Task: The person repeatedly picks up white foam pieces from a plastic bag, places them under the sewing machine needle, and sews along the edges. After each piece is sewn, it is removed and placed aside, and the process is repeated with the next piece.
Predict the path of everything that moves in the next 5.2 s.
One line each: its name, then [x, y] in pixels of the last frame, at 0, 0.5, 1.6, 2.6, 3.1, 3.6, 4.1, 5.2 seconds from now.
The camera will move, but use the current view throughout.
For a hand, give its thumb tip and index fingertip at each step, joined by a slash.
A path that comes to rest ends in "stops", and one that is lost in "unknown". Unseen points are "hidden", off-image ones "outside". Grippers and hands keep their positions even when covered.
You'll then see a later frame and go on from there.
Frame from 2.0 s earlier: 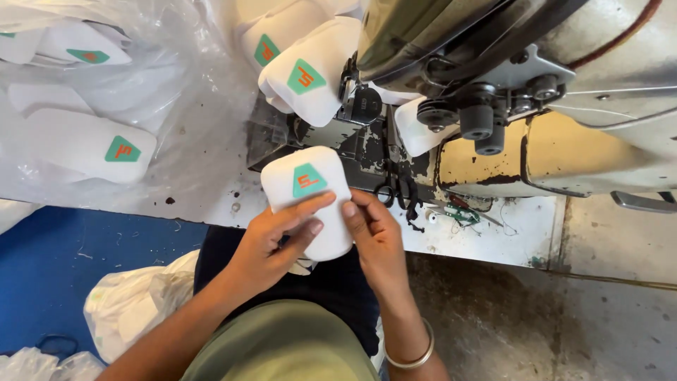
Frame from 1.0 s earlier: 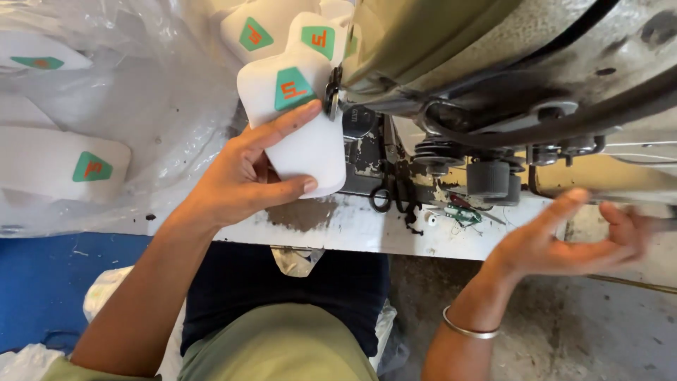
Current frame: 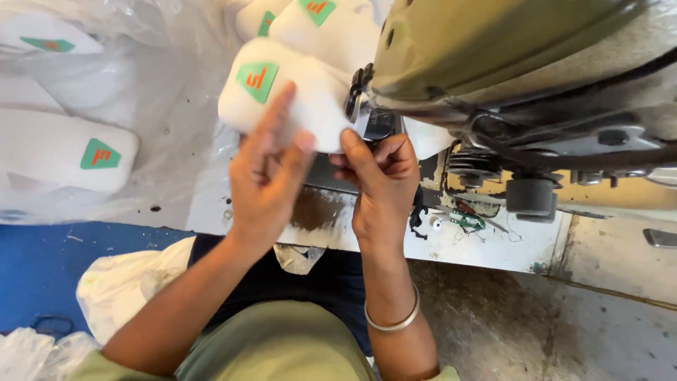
white foam piece with green logo: [288, 97] [307, 137] [324, 79] [322, 98] stops
white foam piece with green logo: [70, 151] [70, 151] [70, 151] [87, 148] [238, 228] [286, 248] [315, 181] [328, 95]
left hand: [305, 141]/[284, 89] [315, 191]/[303, 157] [327, 143]/[320, 93] [111, 167]/[3, 136] [210, 255]/[194, 241] [289, 294]/[292, 253] [358, 233]/[356, 185] [333, 151]/[359, 71]
right hand: [353, 139]/[378, 158] [361, 141]/[379, 162] [528, 179]/[545, 176] [362, 200]/[359, 199] [278, 276]/[272, 249] [316, 264]/[306, 256] [365, 186]/[364, 168] [380, 152]/[385, 157]

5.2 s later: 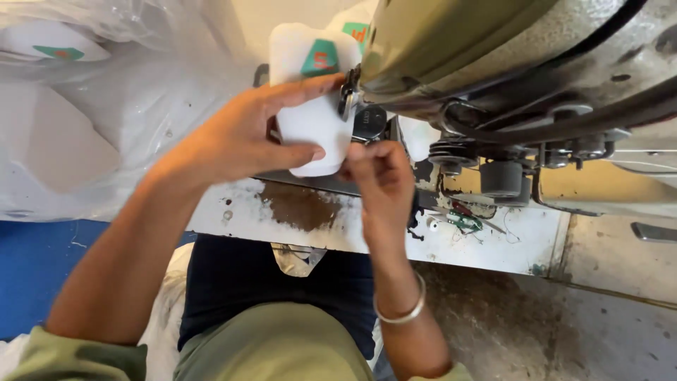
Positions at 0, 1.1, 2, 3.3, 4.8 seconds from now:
white foam piece with green logo: [312, 101] [286, 129] [298, 108] [298, 108] hidden
white foam piece with green logo: [58, 138] [58, 138] [58, 138] [296, 223] [315, 102]
left hand: [316, 153]/[337, 77] [303, 186]/[297, 159] [237, 134]/[226, 104] [306, 277]/[311, 236] [305, 150]/[338, 80]
right hand: [363, 153]/[369, 159] [334, 142]/[360, 155] [572, 217]/[609, 232] [327, 249]/[322, 231] [342, 147]/[362, 165]

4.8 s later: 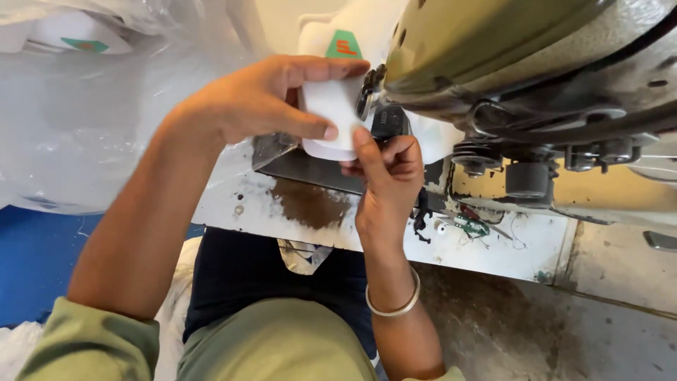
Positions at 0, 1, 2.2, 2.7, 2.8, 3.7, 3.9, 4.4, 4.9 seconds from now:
white foam piece with green logo: [333, 95] [311, 127] [326, 99] stops
white foam piece with green logo: hidden hidden hidden hidden hidden [218, 152] [209, 155] [281, 280] [304, 245]
clear plastic bag: [111, 101] [111, 101] [131, 82] [116, 70] [111, 67] [124, 109] stops
left hand: [330, 137]/[363, 70] [330, 182]/[323, 150] [83, 39]/[34, 3] [84, 42]/outside [94, 51]/outside [227, 203]/[205, 153] [221, 201]/[191, 162] [266, 293]/[276, 261] [310, 276]/[321, 247]
right hand: [364, 136]/[382, 155] [369, 135]/[386, 152] [380, 211]/[390, 194] [200, 185]/[208, 162] [202, 184]/[209, 164] [259, 193]/[266, 172] [275, 209]/[282, 189] [299, 278]/[297, 252] [337, 260]/[333, 241]

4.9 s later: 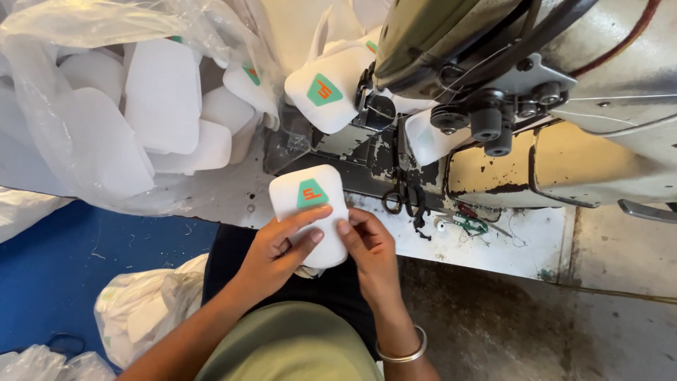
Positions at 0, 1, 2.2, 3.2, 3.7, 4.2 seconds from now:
white foam piece with green logo: [312, 215] [335, 89] [316, 64] [327, 64] [326, 81] [326, 81]
white foam piece with green logo: [163, 95] [163, 95] [163, 95] [163, 95] [167, 79] [300, 220]
left hand: [318, 239]/[328, 213] [358, 135]/[355, 64] [327, 85]/[312, 56] [345, 93]/[345, 64] [198, 106]/[142, 66] [248, 206]/[276, 183]
right hand: [343, 227]/[340, 212] [578, 175]/[608, 188] [371, 97]/[390, 118] [596, 174]/[626, 189] [556, 199]/[594, 202] [300, 227]/[310, 189]

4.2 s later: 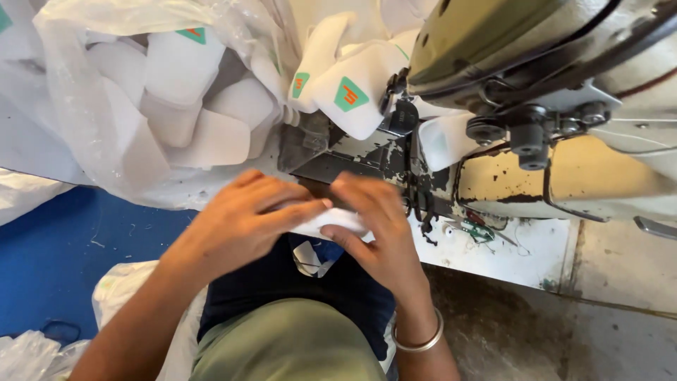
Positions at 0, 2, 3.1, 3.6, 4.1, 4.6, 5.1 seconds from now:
white foam piece with green logo: [323, 222] [374, 98] [349, 64] [351, 116] [358, 82] [362, 88] [362, 88]
white foam piece with green logo: [214, 140] [214, 140] [214, 140] [214, 140] [214, 140] [214, 140] [290, 174]
left hand: [282, 207]/[313, 186] [389, 145]/[394, 81] [387, 117]/[380, 60] [369, 161]/[362, 133] [387, 115]/[381, 79] [309, 149]/[292, 98] [270, 201]/[247, 186]

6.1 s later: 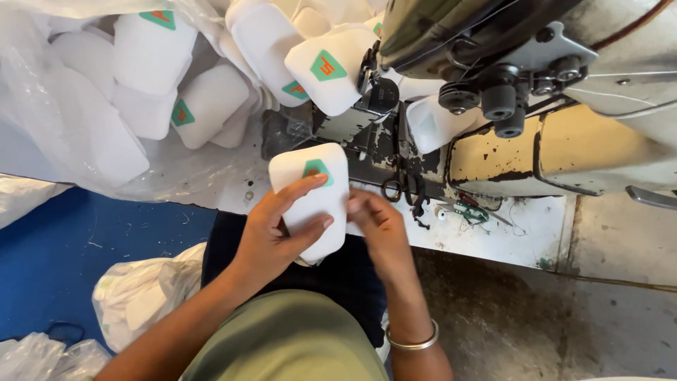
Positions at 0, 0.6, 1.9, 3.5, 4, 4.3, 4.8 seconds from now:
white foam piece with green logo: [311, 199] [321, 158] [331, 63] [325, 68] [335, 70] stops
left hand: [327, 223]/[324, 182] [364, 195]/[356, 138] [342, 82]/[365, 24] [336, 69]/[334, 34] [283, 189]/[286, 174] [277, 201]/[281, 186] [170, 168]/[120, 140]
right hand: [358, 201]/[344, 193] [366, 152]/[363, 143] [367, 93]/[384, 114] [554, 174]/[583, 184] unknown

